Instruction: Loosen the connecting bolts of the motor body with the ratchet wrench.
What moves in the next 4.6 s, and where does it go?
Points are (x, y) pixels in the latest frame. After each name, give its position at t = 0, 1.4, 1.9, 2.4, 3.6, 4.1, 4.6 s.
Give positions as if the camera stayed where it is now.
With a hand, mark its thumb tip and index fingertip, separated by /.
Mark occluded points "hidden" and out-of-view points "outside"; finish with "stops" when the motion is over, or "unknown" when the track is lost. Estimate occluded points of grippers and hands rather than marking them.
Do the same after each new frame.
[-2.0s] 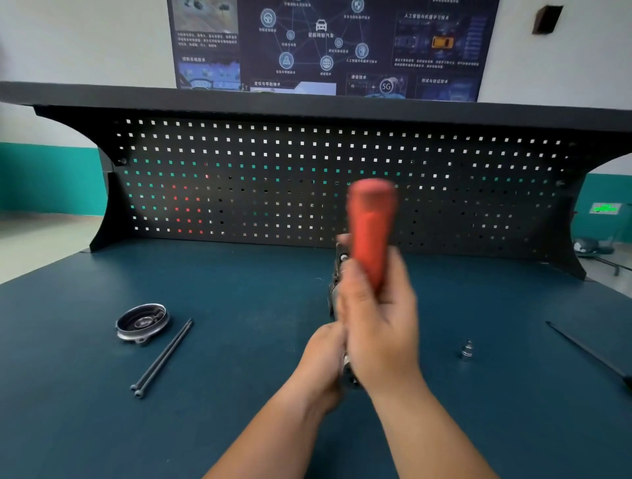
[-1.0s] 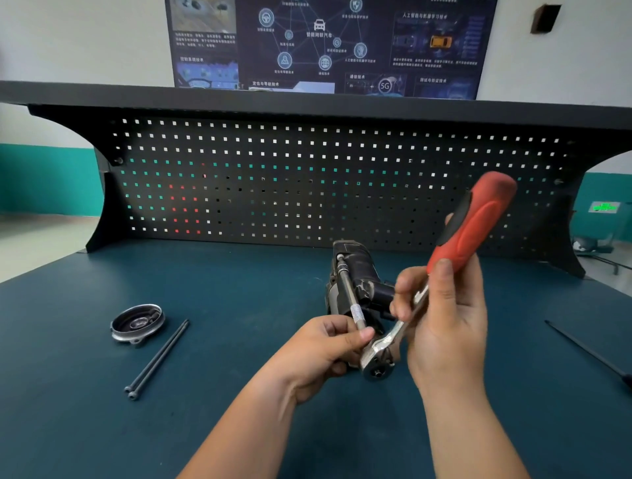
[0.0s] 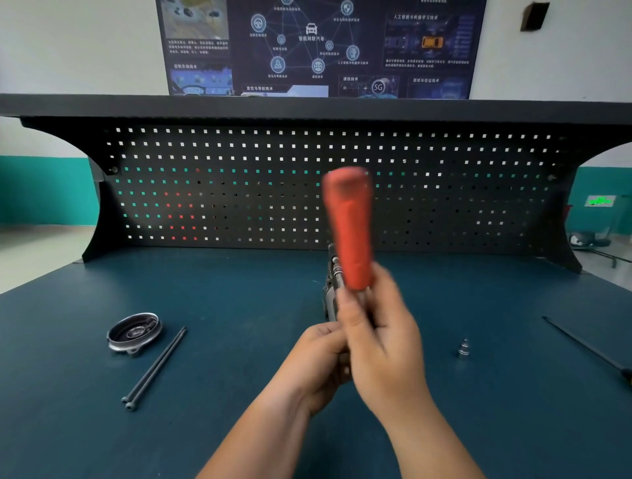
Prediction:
red-handled ratchet wrench with socket extension: (357, 288) (458, 306) (320, 313) (427, 285) (462, 298) (334, 309) (435, 294)
left hand: (365, 328)/(371, 342) (357, 306)/(363, 315) unknown
right hand: (338, 291)/(332, 259) (444, 290)/(429, 284) (299, 308)/(287, 269) (411, 268)/(405, 247) (444, 283)/(437, 286) (314, 307)/(299, 291) (405, 279)/(393, 273)

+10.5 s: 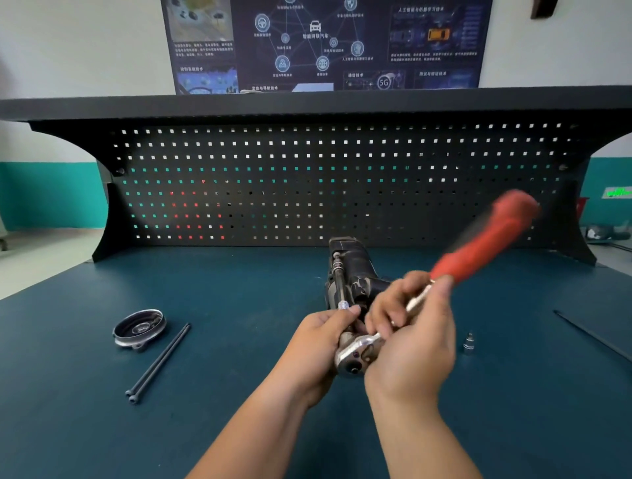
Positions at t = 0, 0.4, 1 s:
red-handled ratchet wrench with socket extension: (434, 279) (393, 272) (434, 283)
left hand: (366, 313)/(373, 339) (366, 311)/(362, 342) (351, 299)/(362, 328)
right hand: (437, 269)/(400, 292) (379, 273)/(352, 297) (432, 269)/(392, 290)

